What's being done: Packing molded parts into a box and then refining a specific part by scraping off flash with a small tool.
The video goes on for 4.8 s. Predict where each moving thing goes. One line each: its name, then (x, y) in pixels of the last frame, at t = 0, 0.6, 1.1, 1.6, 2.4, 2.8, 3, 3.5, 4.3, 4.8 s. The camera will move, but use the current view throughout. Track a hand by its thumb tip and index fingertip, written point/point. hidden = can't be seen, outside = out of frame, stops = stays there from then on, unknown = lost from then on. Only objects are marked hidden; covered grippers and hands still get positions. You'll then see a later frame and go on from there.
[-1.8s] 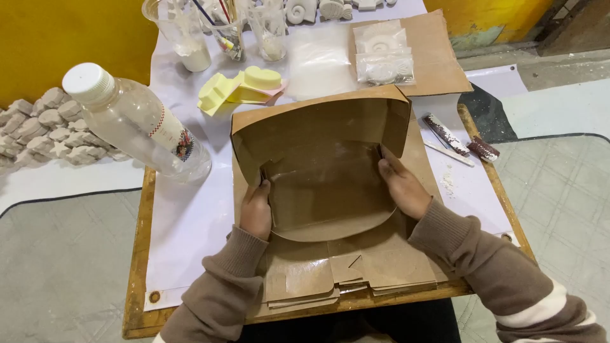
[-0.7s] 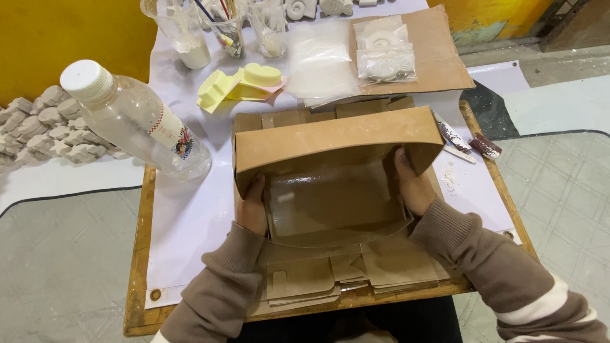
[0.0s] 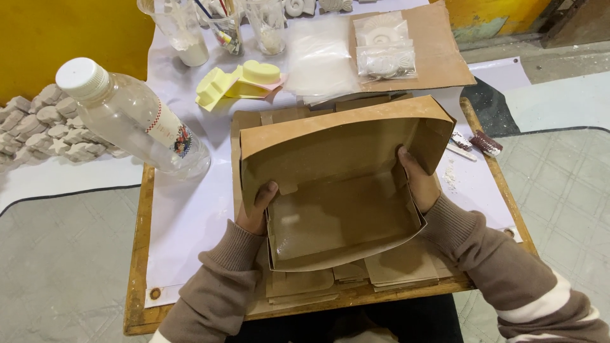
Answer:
brown cardboard box: (339, 186) (311, 163) (304, 153) (307, 151) (334, 178) (350, 181) (346, 177) (348, 177) (330, 183) (336, 183)
left hand: (278, 181)/(265, 155) (235, 149)/(237, 146) (240, 151)/(242, 147) (240, 158)/(245, 149) (267, 159)/(270, 146) (275, 180)/(277, 163) (276, 174)/(258, 182) (282, 177)/(266, 184) (231, 188)/(236, 140) (229, 180)/(237, 146)
right hand: (409, 140)/(401, 135) (378, 186)/(388, 122) (362, 182)/(376, 132) (352, 203)/(351, 171) (387, 159)/(390, 122) (423, 130)/(423, 134) (427, 128)/(426, 132) (424, 131)/(419, 127) (486, 132)/(432, 101) (388, 67)/(382, 46)

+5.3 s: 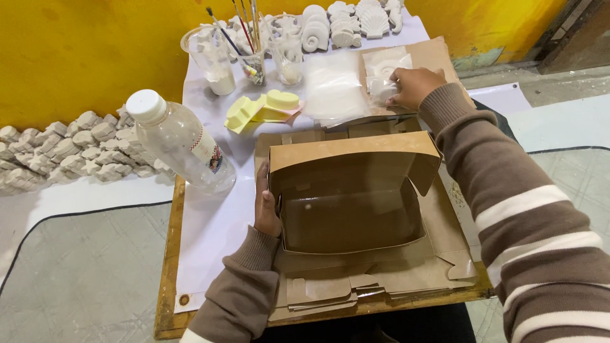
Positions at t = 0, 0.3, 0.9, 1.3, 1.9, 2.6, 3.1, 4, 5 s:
bagged ridged plaster figure: (384, 90) (399, 54) (318, 206) (300, 207) (298, 202) (311, 205) stops
bagged plaster fish: hidden (385, 88) (385, 88) (385, 88) (385, 88) (385, 88) (381, 82) (348, 210) (356, 202)
left hand: (264, 193)/(267, 162) (264, 193)/(266, 162) (260, 189)/(267, 155) (262, 190)/(270, 154) (263, 190)/(271, 154) (293, 193)/(274, 152) (295, 191)/(275, 151) stops
right hand: (385, 103)/(393, 83) (398, 71)/(398, 55) (327, 217)/(328, 198) (316, 210)/(315, 192) (307, 217)/(302, 202) (400, 78)/(393, 63) (386, 94)/(388, 78) (361, 225)/(353, 204) (365, 219)/(358, 184)

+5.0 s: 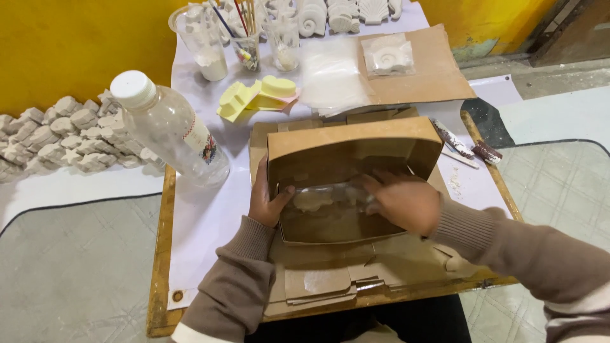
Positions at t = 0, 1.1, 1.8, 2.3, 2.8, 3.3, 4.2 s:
bagged plaster spiral shell: (389, 59) (380, 64) (333, 204) (309, 226) (311, 224) (315, 219) (315, 219)
left hand: (295, 183)/(274, 143) (283, 186)/(272, 158) (292, 185)/(274, 147) (293, 181)/(277, 145) (293, 182)/(276, 145) (288, 185)/(281, 150) (288, 186)/(281, 160)
right hand: (364, 213)/(357, 177) (380, 80)/(387, 51) (358, 204)/(344, 189) (310, 222)/(308, 207) (311, 224)/(305, 208) (422, 45)/(418, 52) (381, 56)/(383, 33)

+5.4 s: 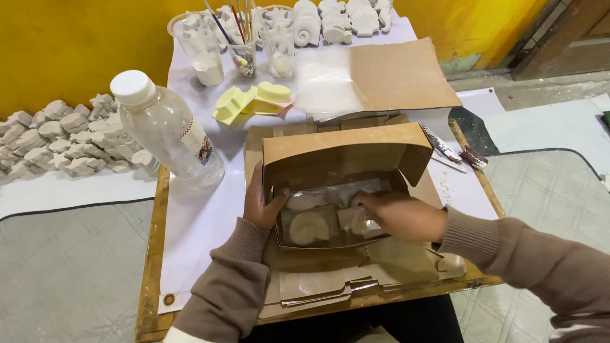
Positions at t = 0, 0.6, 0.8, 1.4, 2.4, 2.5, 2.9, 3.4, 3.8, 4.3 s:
brown cardboard box: (343, 186) (343, 186) (342, 186) (329, 170) (311, 179) (311, 178) (338, 174) (332, 172) (334, 168) (323, 187)
bagged plaster scallop shell: (361, 221) (357, 208) stops
dark blue paintbrush: (222, 28) (222, 28) (222, 28) (222, 28) (222, 20) (221, 17) outside (300, 180) (301, 149) (301, 149)
left hand: (288, 187)/(270, 148) (293, 189)/(272, 148) (295, 191)/(267, 146) (288, 176)/(274, 149) (291, 183)/(277, 150) (290, 180)/(278, 150) (295, 191)/(271, 156) (287, 187)/(273, 159) (282, 175)/(269, 152) (271, 187)/(271, 164)
right hand: (370, 218)/(354, 197) (365, 201)/(361, 180) (437, 171)/(454, 126) (364, 172)/(362, 162) (211, 13)/(214, 5) (207, 5)/(211, 2) (261, 33)/(249, 40) (331, 189)/(318, 192) (300, 216)/(315, 215) (202, 29)/(240, 56)

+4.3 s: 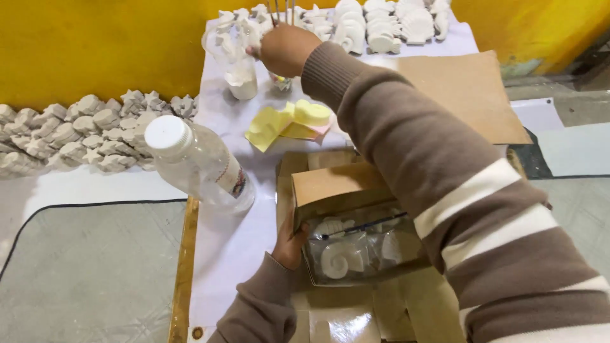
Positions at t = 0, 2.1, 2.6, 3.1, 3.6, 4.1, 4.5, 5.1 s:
brown cardboard box: (360, 225) (374, 220) (369, 213) (368, 212) (368, 217) (372, 219) (376, 223) (380, 226)
left hand: (305, 220)/(306, 194) (307, 223)/(293, 192) (308, 215)/(299, 181) (305, 216)/(302, 185) (297, 235)/(277, 188) (297, 233)/(288, 186) (306, 223)/(289, 187) (292, 237)/(304, 210)

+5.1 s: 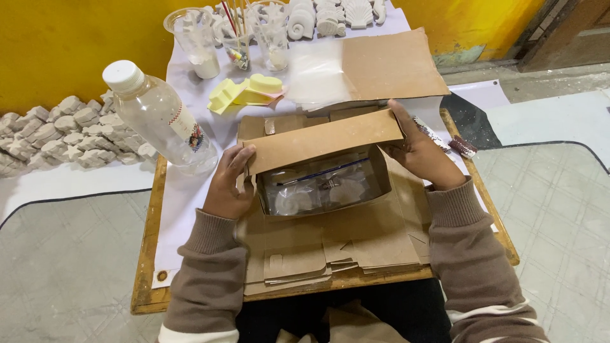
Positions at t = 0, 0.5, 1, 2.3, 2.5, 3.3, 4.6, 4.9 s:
brown cardboard box: (322, 162) (325, 178) (325, 186) (323, 184) (324, 184) (320, 182) (143, 258) (147, 257)
left hand: (247, 179)/(252, 146) (257, 194)/(265, 176) (264, 217)/(275, 196) (285, 217)/(290, 201) (283, 216)/(285, 194) (257, 190)/(254, 169) (126, 328)/(119, 314) (131, 318)/(122, 306)
right hand: (387, 149)/(392, 96) (394, 180)/(381, 141) (383, 210)/(378, 175) (363, 205)/(355, 181) (367, 200)/(360, 169) (384, 177)/(379, 148) (394, 183)/(376, 155) (392, 181)/(375, 158)

